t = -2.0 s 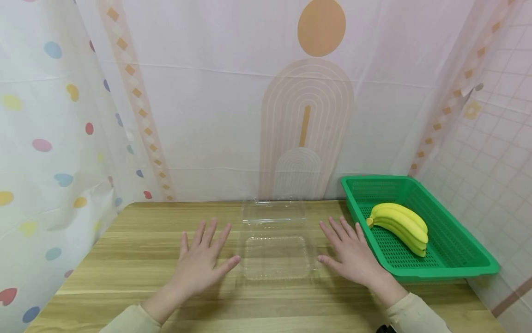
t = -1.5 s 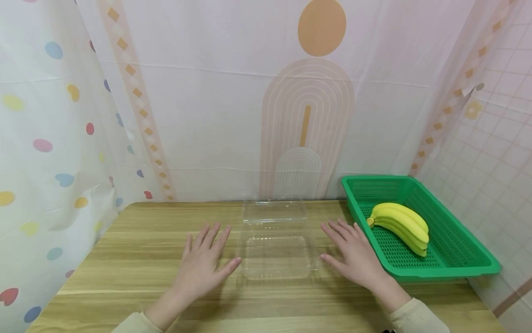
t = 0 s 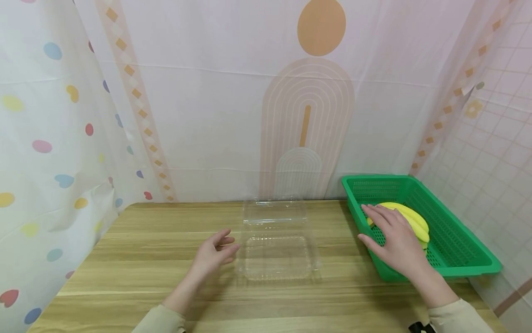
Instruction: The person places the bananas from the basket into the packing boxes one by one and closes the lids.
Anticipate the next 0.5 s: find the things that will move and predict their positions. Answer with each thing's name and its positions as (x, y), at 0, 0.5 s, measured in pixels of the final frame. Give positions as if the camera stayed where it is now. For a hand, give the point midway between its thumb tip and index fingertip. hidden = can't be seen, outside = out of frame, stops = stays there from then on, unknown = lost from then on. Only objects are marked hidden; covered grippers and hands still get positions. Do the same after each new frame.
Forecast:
right hand: (345, 220) (357, 213)

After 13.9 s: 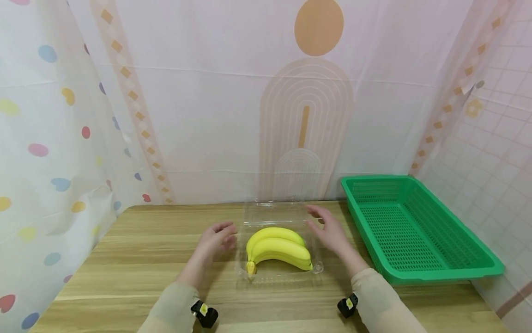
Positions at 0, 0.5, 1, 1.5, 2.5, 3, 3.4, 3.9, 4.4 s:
clear plastic clamshell box: (278, 246) (278, 246) (278, 246) (278, 246) (278, 233) (278, 234) (278, 236) (278, 240) (278, 246)
left hand: (222, 225) (222, 219) (222, 211) (226, 208) (227, 199) (228, 203) (226, 208) (226, 214) (225, 225)
right hand: (294, 213) (303, 209) (302, 209) (297, 208) (298, 195) (300, 198) (301, 205) (302, 212) (303, 221)

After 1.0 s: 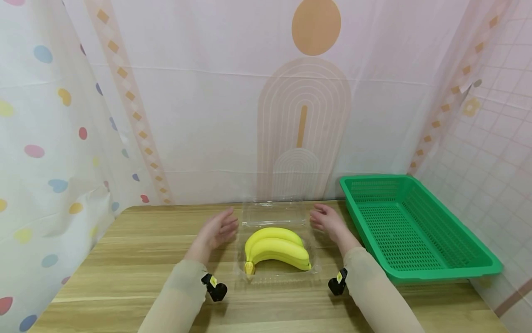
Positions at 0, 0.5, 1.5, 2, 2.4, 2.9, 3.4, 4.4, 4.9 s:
clear plastic clamshell box: (277, 246) (277, 246) (276, 233) (276, 234) (277, 236) (276, 240) (276, 247) stops
left hand: (221, 211) (224, 208) (225, 199) (226, 203) (225, 208) (224, 215) (224, 226) (223, 245) (223, 248)
right hand: (300, 209) (296, 208) (297, 195) (299, 198) (300, 205) (301, 211) (302, 221) (304, 239) (304, 241)

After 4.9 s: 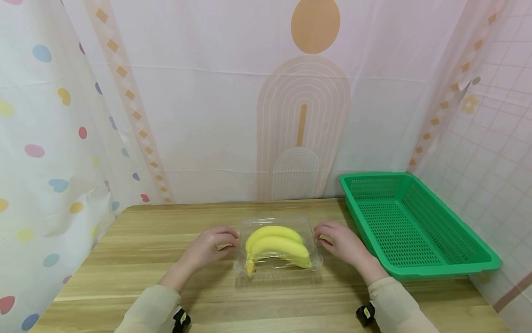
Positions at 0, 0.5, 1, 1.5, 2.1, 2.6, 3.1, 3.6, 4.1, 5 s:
left hand: (224, 246) (223, 247) (222, 249) (222, 246) (220, 246) (224, 253) (227, 257) (227, 260) stops
right hand: (304, 239) (304, 239) (306, 240) (307, 238) (311, 239) (309, 246) (306, 250) (305, 252) stops

